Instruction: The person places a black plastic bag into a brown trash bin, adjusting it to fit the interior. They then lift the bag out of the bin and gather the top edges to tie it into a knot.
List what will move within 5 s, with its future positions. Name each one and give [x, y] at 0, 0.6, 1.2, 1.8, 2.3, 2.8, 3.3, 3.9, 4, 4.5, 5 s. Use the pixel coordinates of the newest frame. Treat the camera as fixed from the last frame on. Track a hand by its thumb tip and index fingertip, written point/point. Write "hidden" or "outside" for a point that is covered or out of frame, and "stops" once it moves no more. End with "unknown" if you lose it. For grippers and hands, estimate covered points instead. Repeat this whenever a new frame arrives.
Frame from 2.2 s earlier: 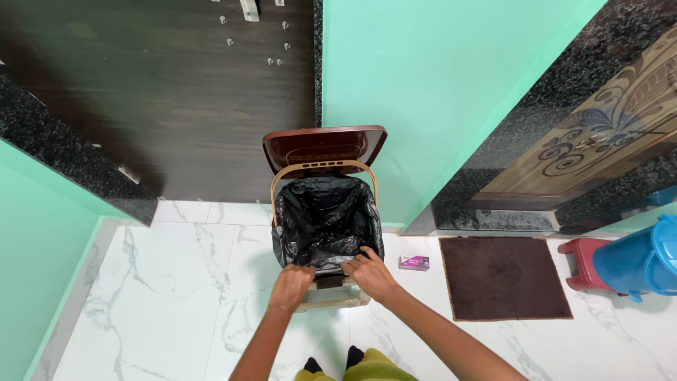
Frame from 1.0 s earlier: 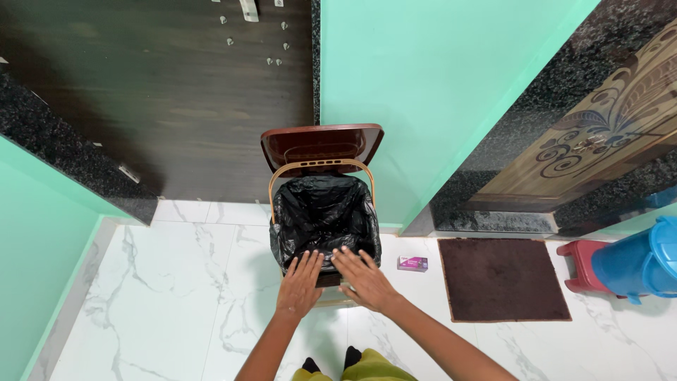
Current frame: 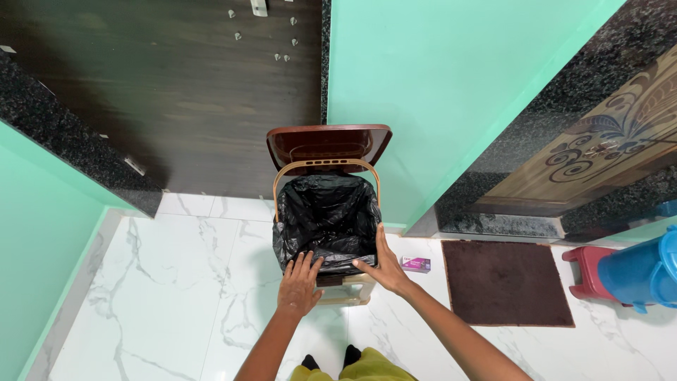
left hand: [323, 292]/[320, 256] [327, 288]/[318, 254] [311, 262]/[288, 238] [311, 267]/[291, 241] [308, 272]/[290, 248] [285, 282]/[294, 269] [295, 290]/[301, 285] [282, 238]/[280, 240] [281, 241]/[280, 241] [272, 251]/[271, 239] [299, 254]/[285, 229]
right hand: [353, 262]/[382, 224] [358, 256]/[385, 227] [375, 253]/[393, 234] [372, 259]/[387, 232] [368, 258]/[380, 230] [350, 269]/[353, 238] [353, 284]/[348, 250] [352, 293]/[348, 255] stops

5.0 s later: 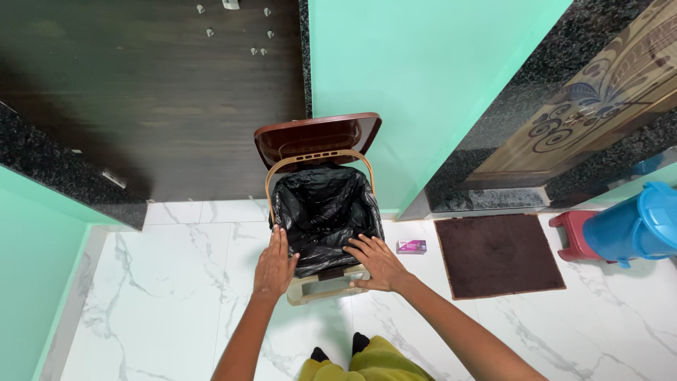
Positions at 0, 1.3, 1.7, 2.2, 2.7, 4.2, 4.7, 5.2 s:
left hand: [297, 254]/[281, 230] [290, 248]/[274, 230] [287, 240]/[266, 227] [296, 252]/[275, 234] [301, 243]/[283, 223] [310, 248]/[290, 231] [301, 243]/[278, 228] [274, 252]/[262, 254]
right hand: [353, 285]/[346, 247] [351, 286]/[345, 248] [351, 288]/[345, 250] [351, 289]/[345, 250] [345, 259]/[352, 222] [362, 238]/[383, 215] [362, 236]/[379, 210] [388, 223]/[382, 229]

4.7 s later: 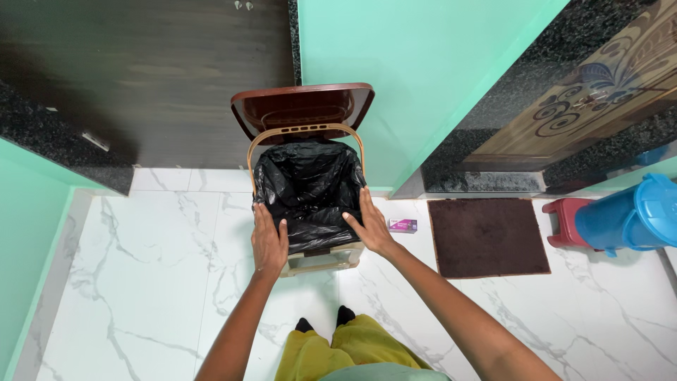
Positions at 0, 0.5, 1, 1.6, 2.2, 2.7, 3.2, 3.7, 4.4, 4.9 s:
left hand: [283, 219]/[260, 202] [256, 226]/[246, 228] [260, 220]/[265, 228] [264, 232]/[267, 240] [266, 224]/[263, 230] [268, 218]/[267, 225] [265, 211]/[266, 219] [275, 206]/[262, 202] [330, 227]/[327, 209] [291, 207]/[260, 197]
right hand: [346, 214]/[367, 188] [374, 201]/[369, 207] [371, 211]/[363, 210] [371, 207]/[369, 220] [358, 199]/[360, 197] [349, 189]/[359, 173] [338, 177]/[356, 156] [321, 189]/[325, 160] [332, 184]/[345, 188] [332, 212]/[318, 201]

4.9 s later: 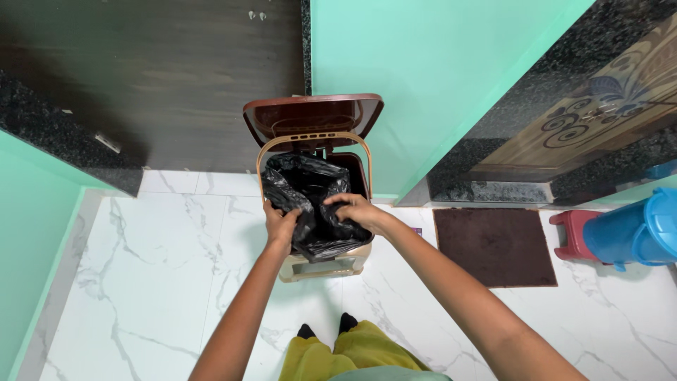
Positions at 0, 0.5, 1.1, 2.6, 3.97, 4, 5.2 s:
black plastic trash bag: [315, 205] [328, 199] [294, 205] [160, 238] [86, 219] [78, 211] [135, 202]
left hand: [299, 210]/[268, 200] [294, 194]/[304, 183] [244, 178]/[248, 177] [27, 326]/[32, 313] outside outside outside
right hand: [339, 216]/[325, 205] [359, 164]/[363, 178] [319, 151]/[304, 155] [276, 142]/[257, 124] [252, 123]/[243, 97] [251, 122]/[240, 92] [265, 131]/[259, 90]

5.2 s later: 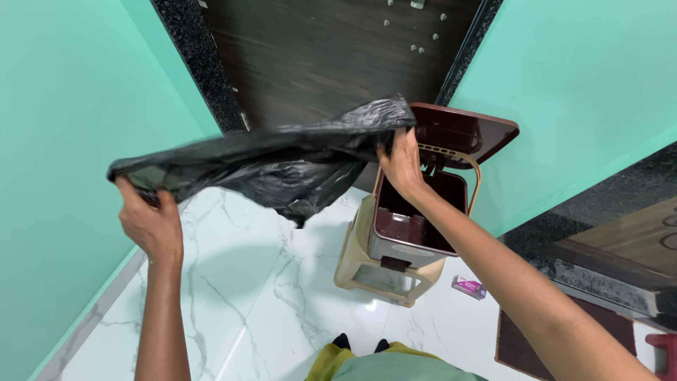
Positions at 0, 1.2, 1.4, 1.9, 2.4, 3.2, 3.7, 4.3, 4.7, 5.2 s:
black plastic trash bag: [275, 164] [263, 199] [264, 210] [296, 220] [284, 206] [237, 225] [269, 233] [279, 228] [275, 237] [287, 254]
left hand: [164, 189]/[139, 179] [185, 244]/[152, 231] [183, 253]/[149, 235] [282, 205]/[241, 166] [275, 166]/[267, 171] [290, 191]/[257, 137] [271, 178]/[270, 178] [262, 176]/[262, 180] [246, 167]/[236, 156] [297, 170]/[289, 175]
right hand: [383, 146]/[393, 113] [377, 183]/[373, 158] [371, 180]/[372, 159] [318, 176]/[316, 148] [331, 165]/[322, 135] [300, 184]/[297, 174] [319, 178]/[314, 157] [310, 177]/[309, 175] [305, 171]/[313, 172] [312, 180]/[303, 170]

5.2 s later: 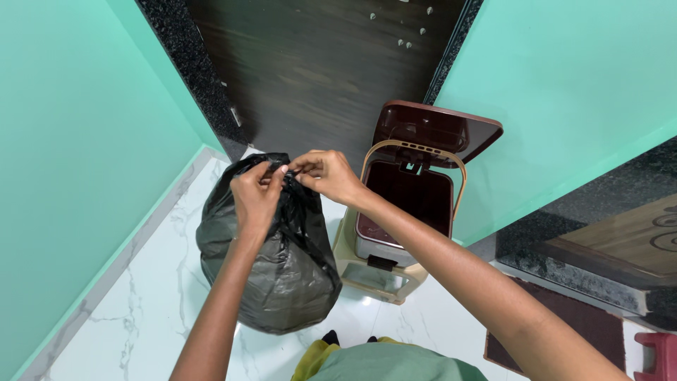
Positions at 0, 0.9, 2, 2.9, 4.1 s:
black plastic trash bag: [275, 252] [282, 244] [299, 266] [308, 260] [282, 233]
left hand: [285, 166]/[277, 172] [251, 159]/[257, 170] [284, 184]/[281, 174] [279, 165]/[277, 165] [240, 197]/[232, 202]
right hand: [300, 176]/[291, 166] [313, 149]/[307, 151] [293, 159]/[288, 164] [286, 211]/[286, 176] [311, 169]/[310, 166]

